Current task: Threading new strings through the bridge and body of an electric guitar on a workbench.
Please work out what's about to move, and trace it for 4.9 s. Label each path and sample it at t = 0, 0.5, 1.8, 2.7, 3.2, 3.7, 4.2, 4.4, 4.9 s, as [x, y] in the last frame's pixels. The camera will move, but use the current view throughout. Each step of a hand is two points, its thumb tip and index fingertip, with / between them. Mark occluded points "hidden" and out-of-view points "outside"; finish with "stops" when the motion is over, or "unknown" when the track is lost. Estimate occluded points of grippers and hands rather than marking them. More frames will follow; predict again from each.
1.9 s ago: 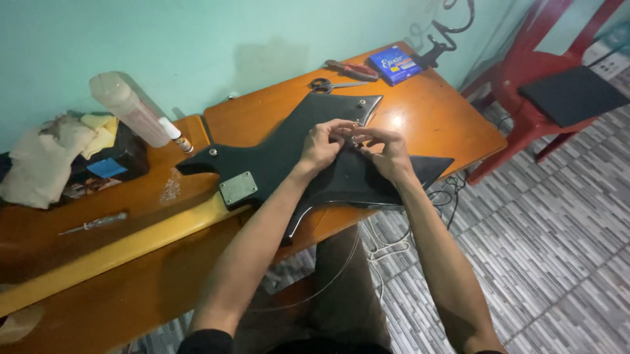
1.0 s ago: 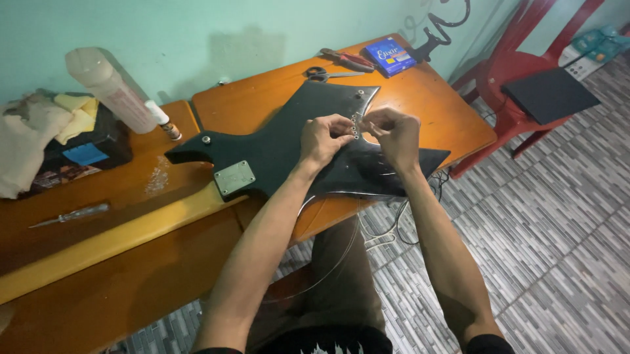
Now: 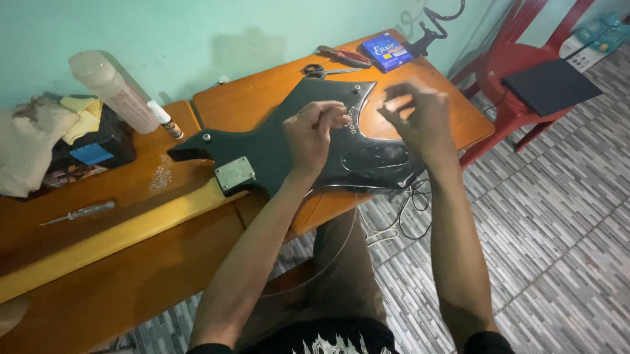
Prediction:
thin metal guitar string: [350, 118] [317, 111] [313, 131] [319, 95] [251, 99] [161, 133] [160, 146] [152, 147] [155, 156]
left hand: [338, 108]/[341, 106] [253, 73]/[254, 74] [281, 121]/[284, 145] [256, 108]/[280, 114] [104, 131]/[123, 141] outside outside/[4, 221] outside [18, 226]/outside
right hand: [380, 108]/[384, 98] [348, 136]/[348, 134] [336, 137]/[326, 137] [369, 81]/[361, 94] [369, 76]/[356, 80] [304, 65]/[297, 67] [270, 86]/[271, 92] [269, 81]/[267, 88] [252, 99]/[253, 97]

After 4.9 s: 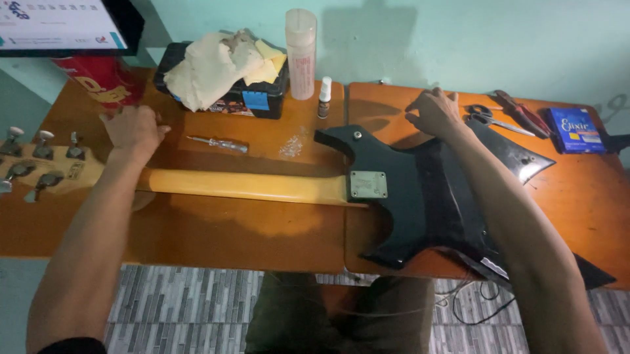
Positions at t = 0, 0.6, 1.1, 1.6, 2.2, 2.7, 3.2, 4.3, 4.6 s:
thin metal guitar string: hidden hidden [506, 200] [506, 196] [558, 192] [550, 202] [504, 122] [547, 184] [565, 173]
left hand: [169, 128]/[155, 125] [319, 143]/[321, 126] [486, 198]/[497, 196] [491, 194]/[503, 193] [521, 203]/[533, 200] [605, 186]/[619, 196] unknown
right hand: [406, 114]/[406, 112] [533, 188]/[531, 175] [514, 217]/[518, 207] [506, 199]/[509, 195] [597, 187]/[596, 183] [513, 207]/[515, 197] [528, 194]/[522, 196] [574, 189]/[548, 192] [562, 175]/[544, 185]

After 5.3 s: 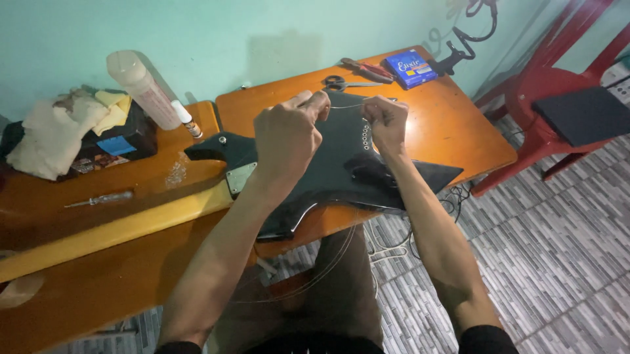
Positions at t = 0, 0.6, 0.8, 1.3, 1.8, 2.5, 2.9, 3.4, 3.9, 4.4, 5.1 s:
black electric guitar: [295, 165] [295, 165] [295, 165] [295, 165] [295, 165] [295, 165] [295, 165] [295, 165] [295, 165] [288, 165] [279, 160]
thin metal guitar string: [345, 106] [338, 123] [336, 126] [336, 148] [354, 169] [336, 135] [342, 161] [321, 160] [359, 139] [357, 138] [378, 130]
left hand: [311, 109]/[319, 122] [296, 116]/[308, 126] [290, 133]/[303, 144] [291, 155]/[309, 163] [322, 172]/[325, 187] [296, 165]/[301, 162] [298, 225]/[313, 215] [204, 234]/[204, 213] [167, 249]/[148, 238] [164, 219]/[160, 210] [144, 227]/[122, 219]
right hand: [365, 100]/[357, 108] [363, 146]/[354, 151] [369, 137]/[364, 129] [363, 149]/[359, 142] [363, 146]/[356, 137] [366, 127]/[365, 117] [362, 137]/[361, 132] [363, 140]/[361, 137] [365, 133]/[367, 131] [365, 138]/[369, 130] [379, 130]/[382, 127]

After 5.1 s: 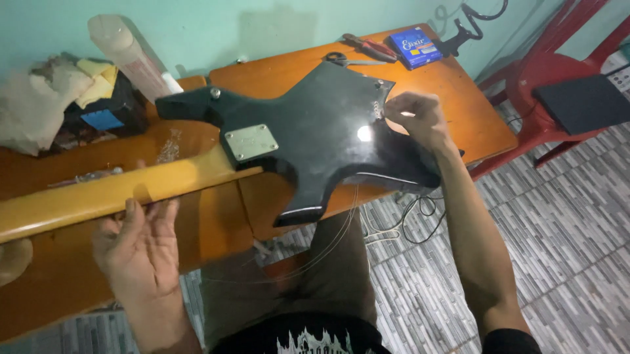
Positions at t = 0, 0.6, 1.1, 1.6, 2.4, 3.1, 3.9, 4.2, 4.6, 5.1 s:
black electric guitar: [293, 133] [284, 113] [317, 91] [335, 90] [431, 54] [420, 70] [363, 93] [360, 97] [343, 107] [309, 152]
thin metal guitar string: [382, 110] [394, 104] [356, 182] [355, 191] [355, 191] [352, 188] [349, 194] [351, 194] [349, 191] [347, 199]
left hand: [139, 204]/[115, 196] [136, 132]/[72, 83] [173, 66]/[87, 17] [167, 47]/[77, 4] outside/[188, 2] [149, 57]/[123, 87] outside/[97, 32] [145, 5]/[101, 36] [126, 38]/[85, 9] [125, 156]/[108, 142]
right hand: [384, 110]/[387, 107] [400, 100]/[401, 95] [416, 83]/[417, 78] [470, 178]/[451, 182] [405, 103]/[400, 100] [398, 112]/[399, 113] [385, 129]/[392, 134] [378, 132]/[374, 143] [375, 138]/[378, 134] [366, 152]/[368, 141]

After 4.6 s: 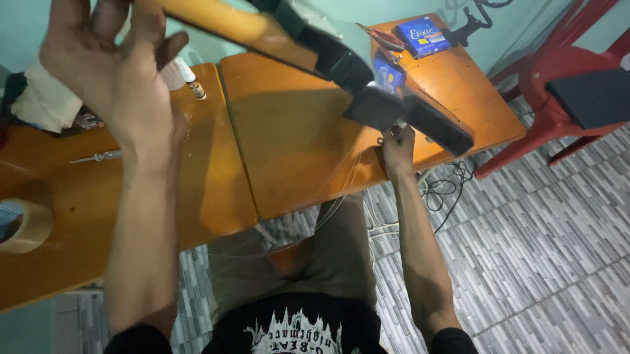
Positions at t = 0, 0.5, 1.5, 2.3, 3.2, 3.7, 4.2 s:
black electric guitar: [345, 67] [303, 96] [294, 112] [294, 115] [294, 117] [292, 119] [295, 123]
thin metal guitar string: [354, 169] [351, 176] [385, 101] [382, 96] [380, 59] outside [212, 3]
left hand: [153, 1]/outside [146, 125]/[131, 110] [160, 157]/[139, 140] [158, 153]/[136, 144] [164, 163]/[142, 146] [165, 167]/[157, 169] [177, 175]/[174, 182]
right hand: [382, 123]/[385, 119] [373, 136]/[375, 125] [394, 103]/[386, 97] [381, 95]/[389, 79] [397, 62]/[380, 58] outside [379, 38]/[370, 29]

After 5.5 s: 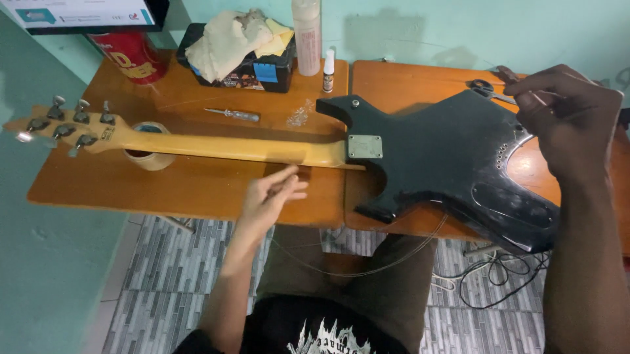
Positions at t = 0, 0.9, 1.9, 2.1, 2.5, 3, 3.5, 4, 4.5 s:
thin metal guitar string: [369, 41] [332, 82] hidden hidden hidden hidden hidden hidden hidden
thin metal guitar string: hidden hidden [507, 155] [507, 155] [500, 151] [510, 149] [510, 159] [518, 147] [561, 120]
left hand: [291, 171]/[300, 170] [229, 79]/[229, 81] [326, 116]/[326, 105] [420, 134]/[422, 132] [486, 150]/[493, 146] [495, 152]/[502, 151] [502, 156]/[502, 156] [521, 136]/[529, 138] [588, 92]/[569, 105]
right hand: [518, 93]/[511, 88] [450, 83]/[442, 83] [494, 177]/[488, 170] [518, 176]/[517, 165] [502, 159]/[503, 148] [510, 145]/[517, 132] [507, 168]/[511, 156] [501, 153]/[502, 145] [554, 123]/[547, 118]

